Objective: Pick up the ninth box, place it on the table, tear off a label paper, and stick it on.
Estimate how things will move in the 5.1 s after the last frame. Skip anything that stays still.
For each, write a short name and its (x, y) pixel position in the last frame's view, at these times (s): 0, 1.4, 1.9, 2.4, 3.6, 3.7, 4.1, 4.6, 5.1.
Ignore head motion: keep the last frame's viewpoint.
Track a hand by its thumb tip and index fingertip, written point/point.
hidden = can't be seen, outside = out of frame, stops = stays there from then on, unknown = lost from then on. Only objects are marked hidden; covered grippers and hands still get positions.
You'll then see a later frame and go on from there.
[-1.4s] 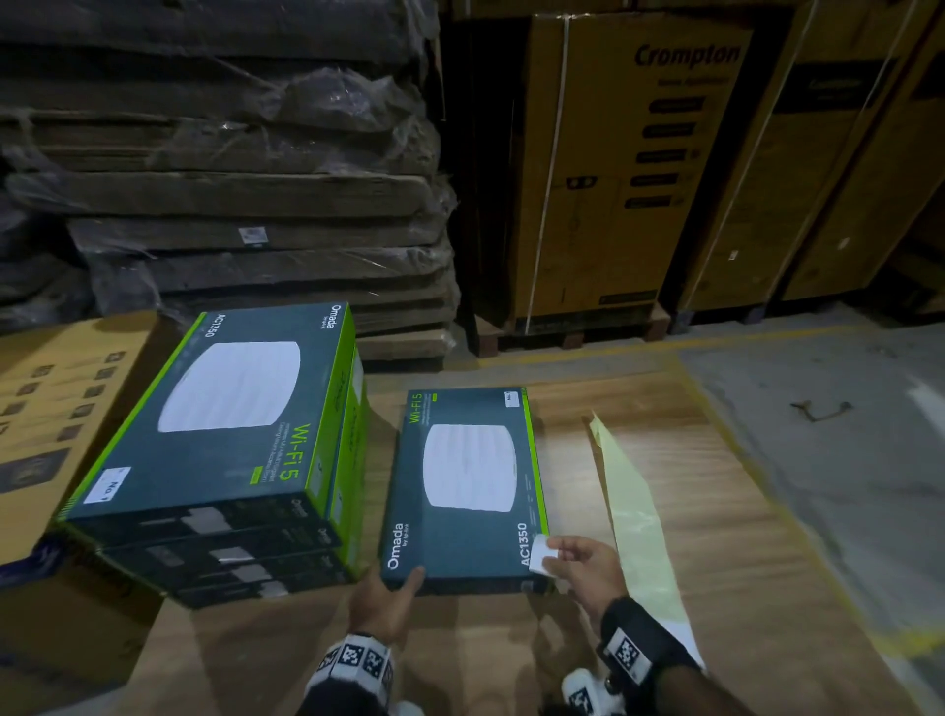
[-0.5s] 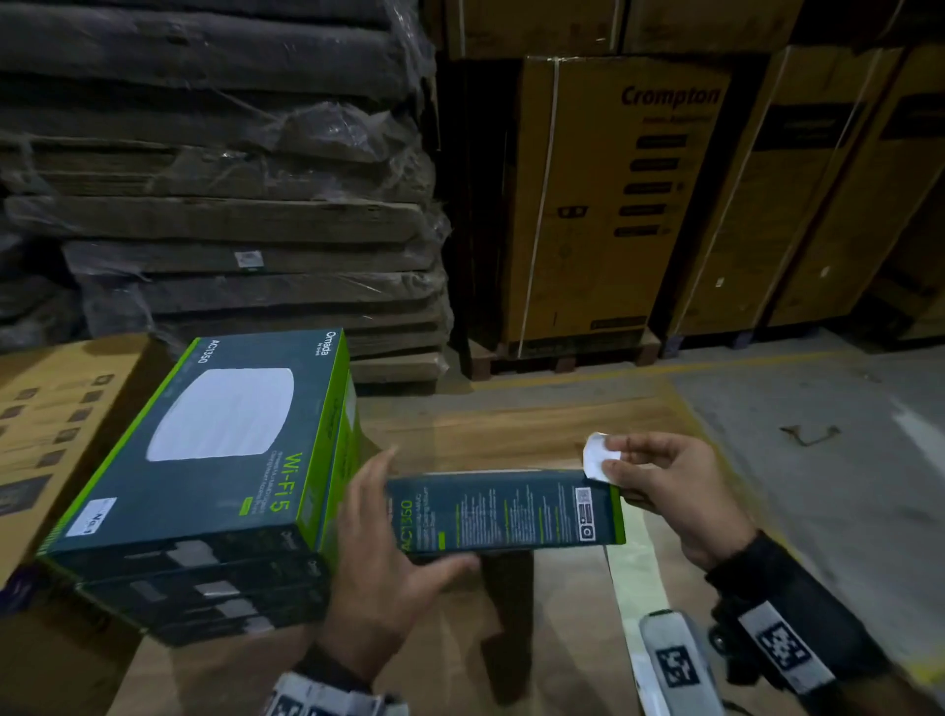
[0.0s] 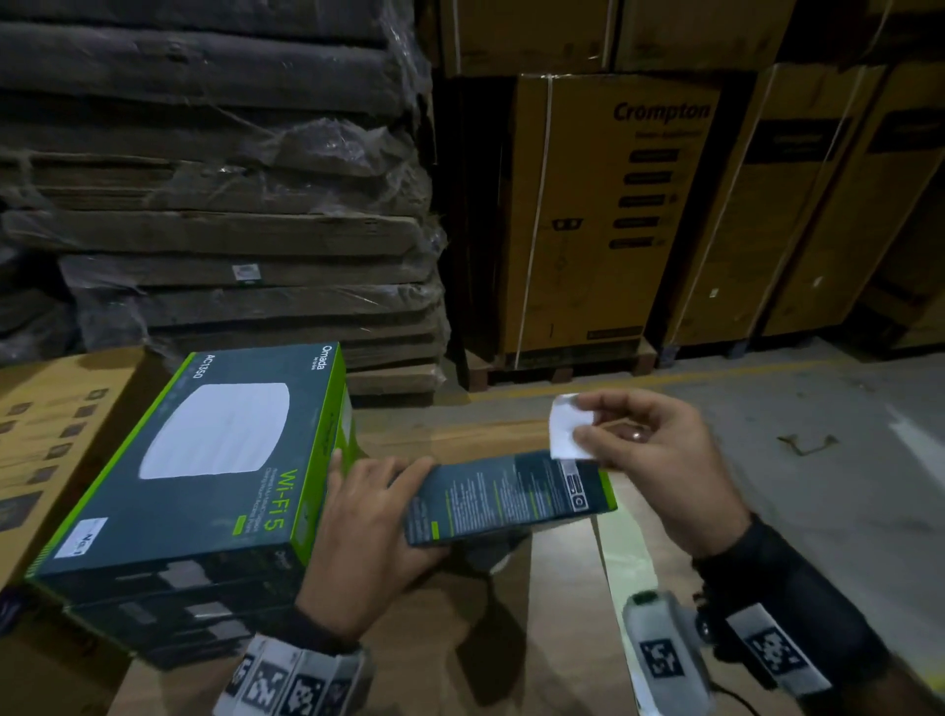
teal and green Omada Wi-Fi box: (495, 499) (466, 487) stops
small white label: (570, 428) (487, 483) (488, 480) (485, 478) (483, 478) (484, 479) (484, 480) (482, 473) (481, 463)
left hand: (452, 559)/(432, 469) (461, 451)/(470, 425) (482, 456)/(480, 419) (480, 446)/(481, 447) (479, 442)/(475, 446) (479, 442)/(475, 446) (479, 446)/(475, 448) (476, 446)/(476, 441) (485, 488)/(480, 444)
right hand: (576, 435)/(575, 405) (483, 486)/(480, 452) (484, 481)/(480, 445) (479, 489)/(518, 447) (485, 486)/(526, 447) (485, 486)/(526, 447) (488, 487)/(523, 450) (480, 491)/(517, 454) (491, 511)/(520, 445)

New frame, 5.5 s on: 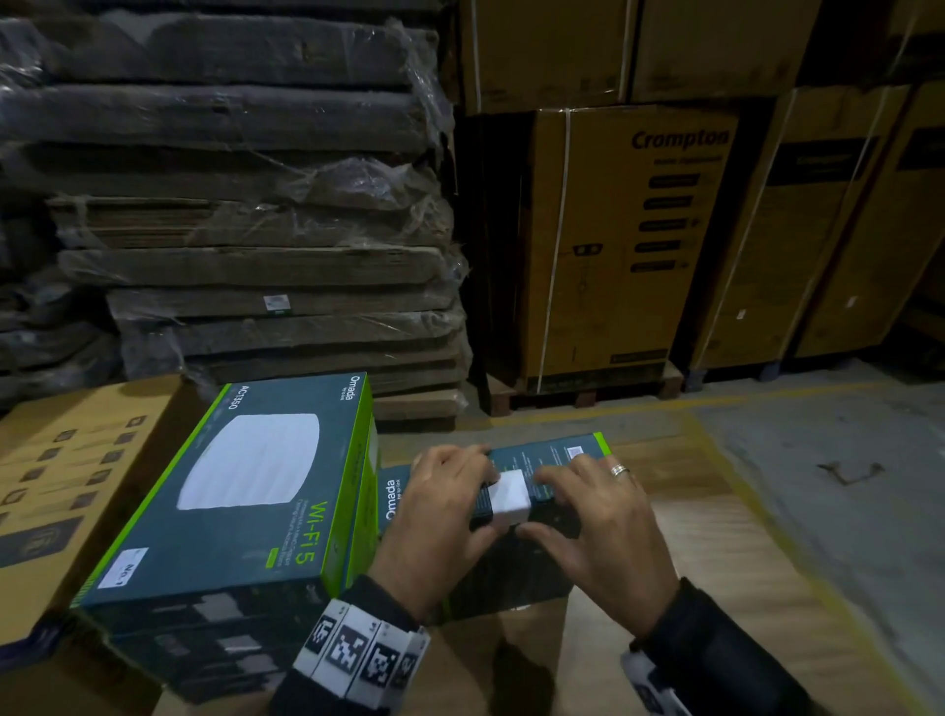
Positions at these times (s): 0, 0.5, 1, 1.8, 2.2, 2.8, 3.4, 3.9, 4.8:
teal and green Omada Wi-Fi box: (502, 523) (502, 527) (500, 531) (502, 529) (501, 526) (507, 529) (513, 508) (544, 512) (578, 506)
small white label: (509, 497) (512, 506) (511, 507) (513, 508) (511, 504) (510, 510) (463, 496) hidden hidden
left hand: (516, 521)/(501, 482) (498, 539)/(496, 455) (496, 549)/(489, 449) (493, 547)/(502, 494) (502, 539)/(496, 498) (496, 554)/(493, 465) (497, 532)/(475, 428) (494, 527)/(493, 436) (444, 533)/(448, 461)
right hand: (519, 528)/(536, 483) (512, 533)/(534, 481) (506, 524)/(534, 460) (530, 527)/(527, 490) (526, 524)/(525, 478) (565, 551)/(584, 461) (567, 540)/(578, 452) (540, 537)/(549, 450) (702, 540)/(704, 462)

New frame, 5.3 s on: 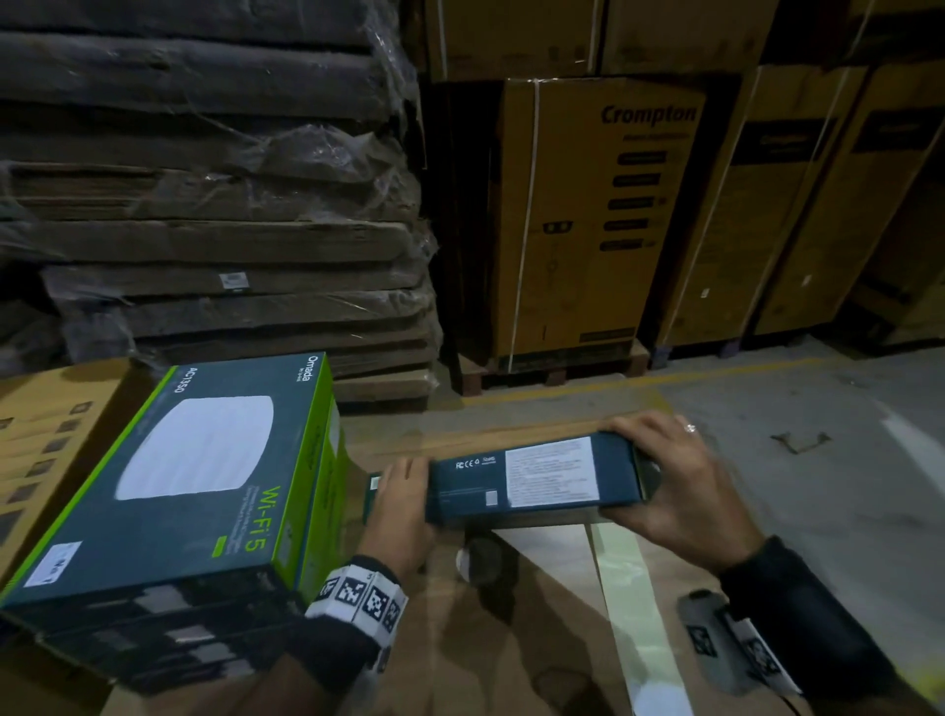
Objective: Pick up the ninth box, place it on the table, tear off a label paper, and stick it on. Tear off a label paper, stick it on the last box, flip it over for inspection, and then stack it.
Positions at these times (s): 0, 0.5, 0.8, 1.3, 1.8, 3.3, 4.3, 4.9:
teal and green Omada Wi-Fi box: (509, 484) (504, 476) (522, 472) (482, 508) (481, 538) (476, 552) stops
small white label: hidden hidden hidden hidden hidden (659, 706) (666, 677) (660, 649)
pale yellow label backing strip: (631, 598) (631, 598) (631, 598) (631, 598) (631, 598) (631, 598) (681, 607) (684, 590)
left hand: (443, 521)/(436, 460) (474, 511)/(455, 438) (429, 525)/(410, 441) (417, 576)/(386, 490) (404, 636)/(428, 579) (615, 655)/(617, 629) (629, 682)/(635, 654) (644, 682)/(632, 660)
right hand: (600, 509)/(603, 428) (590, 517)/(622, 409) (585, 510)/(610, 429) (557, 563)/(570, 505) (547, 640)/(565, 573) outside (690, 709)/(698, 691) (675, 680)/(673, 664)

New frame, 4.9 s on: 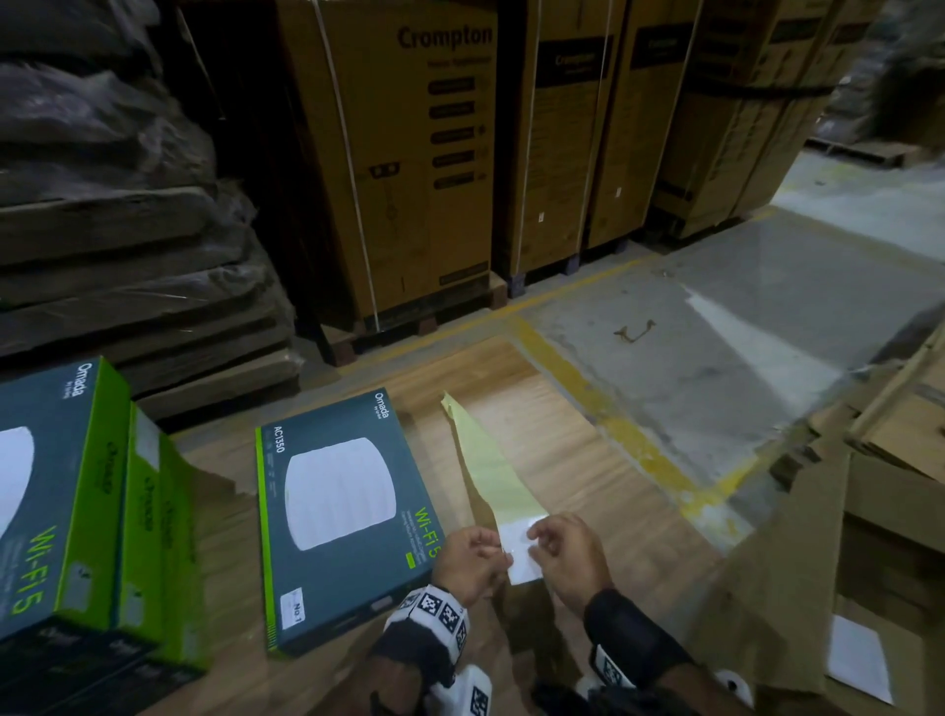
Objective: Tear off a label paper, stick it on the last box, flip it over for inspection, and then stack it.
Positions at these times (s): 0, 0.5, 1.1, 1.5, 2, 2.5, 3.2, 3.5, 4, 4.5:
small white label: (520, 534) (519, 531) (520, 527) (519, 531) (516, 538) (518, 532) (537, 516) (559, 508) (549, 504) (494, 505)
pale yellow label backing strip: (495, 480) (493, 476) (491, 473) (498, 469) (508, 468) (517, 463) (492, 473) (500, 472) (511, 479) (489, 482)
left hand: (512, 565)/(500, 552) (508, 551)/(506, 542) (506, 550)/(507, 544) (506, 549)/(509, 543) (509, 535)/(510, 542) (497, 535)/(499, 544) (469, 526)/(474, 530) (473, 526)/(472, 526) (500, 559)/(493, 572) (472, 474)/(484, 510)
right hand: (535, 553)/(530, 542) (519, 539)/(517, 545) (505, 544)/(513, 555) (524, 536)/(528, 548) (517, 533)/(521, 542) (526, 528)/(529, 535) (559, 527)/(560, 526) (583, 508)/(582, 507) (565, 500)/(567, 510) (508, 510)/(504, 514)

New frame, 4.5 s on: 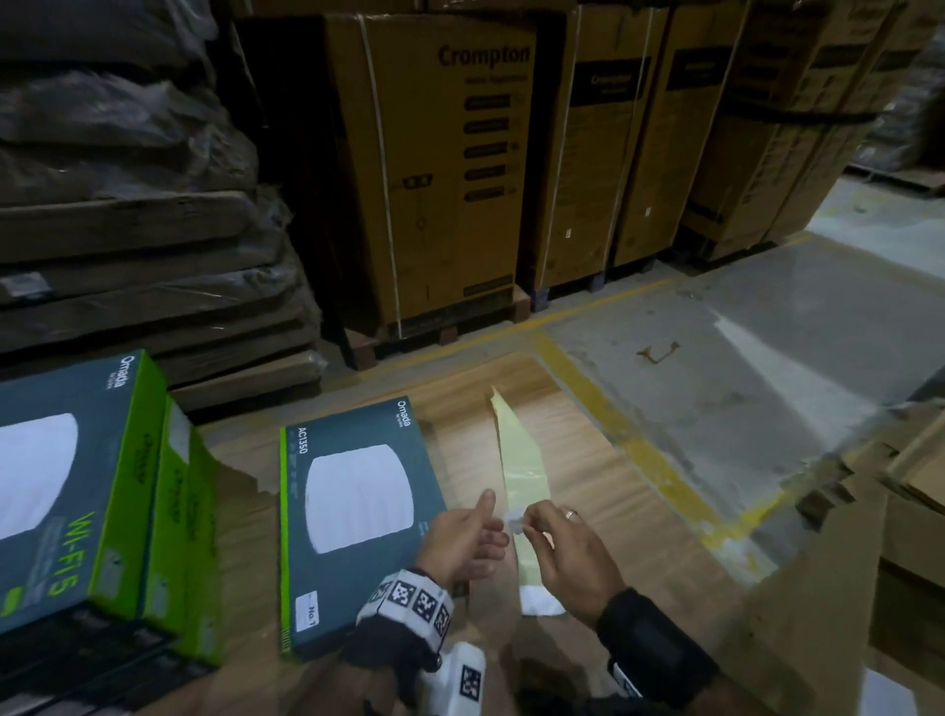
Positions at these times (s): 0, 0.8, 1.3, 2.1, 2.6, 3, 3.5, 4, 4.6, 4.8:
teal and green Omada Wi-Fi box: (362, 520) (362, 520) (362, 520) (364, 516) (364, 511) (356, 505) (369, 482) (351, 463) (325, 448) (318, 448)
small white label: (515, 523) (443, 556) (433, 559) (450, 552) (443, 545) (445, 481) (448, 415) (439, 373) (342, 410) (329, 415)
left hand: (494, 490)/(504, 527) (435, 563)/(425, 550) (420, 576)/(418, 549) (319, 622)/(310, 618) (320, 605)/(300, 613) (281, 533)/(243, 545) (303, 559)/(258, 468) (292, 494)/(271, 394) (295, 384)/(312, 369) (303, 382)/(311, 372)
right hand: (529, 529)/(524, 533) (449, 580)/(447, 541) (440, 568)/(433, 549) (452, 549)/(446, 538) (449, 548)/(443, 532) (450, 480)/(442, 462) (453, 414)/(445, 395) (444, 373)/(437, 357) (340, 408)/(337, 378) (323, 415)/(323, 384)

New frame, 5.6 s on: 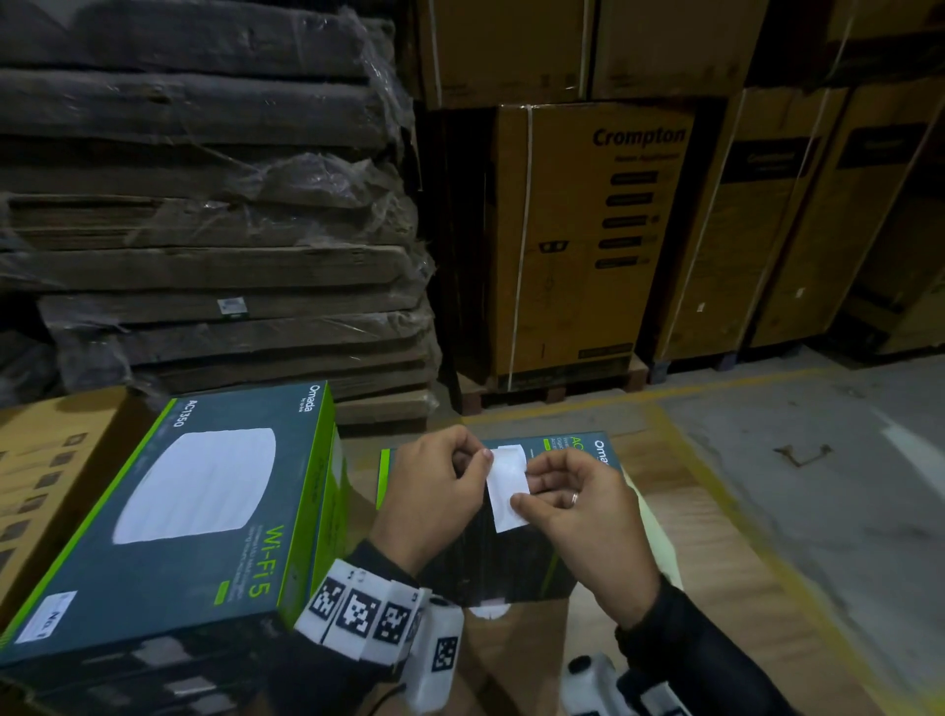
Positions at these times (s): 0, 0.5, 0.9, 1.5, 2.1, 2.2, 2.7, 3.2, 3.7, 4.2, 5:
left hand: (489, 448)/(486, 465) (503, 448)/(487, 465) (503, 445)/(491, 458) (503, 450)/(485, 441) (509, 483)/(505, 457) (517, 508)/(505, 463) (522, 520)/(498, 461) (496, 528)/(496, 460) (495, 535)/(498, 465) (485, 531)/(489, 462) (435, 493)/(432, 487)
right hand: (509, 498)/(525, 474) (517, 504)/(547, 485) (517, 504)/(547, 483) (512, 509)/(542, 491) (527, 529)/(537, 490) (533, 525)/(541, 483) (509, 510)/(536, 462) (519, 520)/(537, 462) (514, 527)/(520, 475) (529, 519)/(544, 465) (573, 465)/(572, 478)

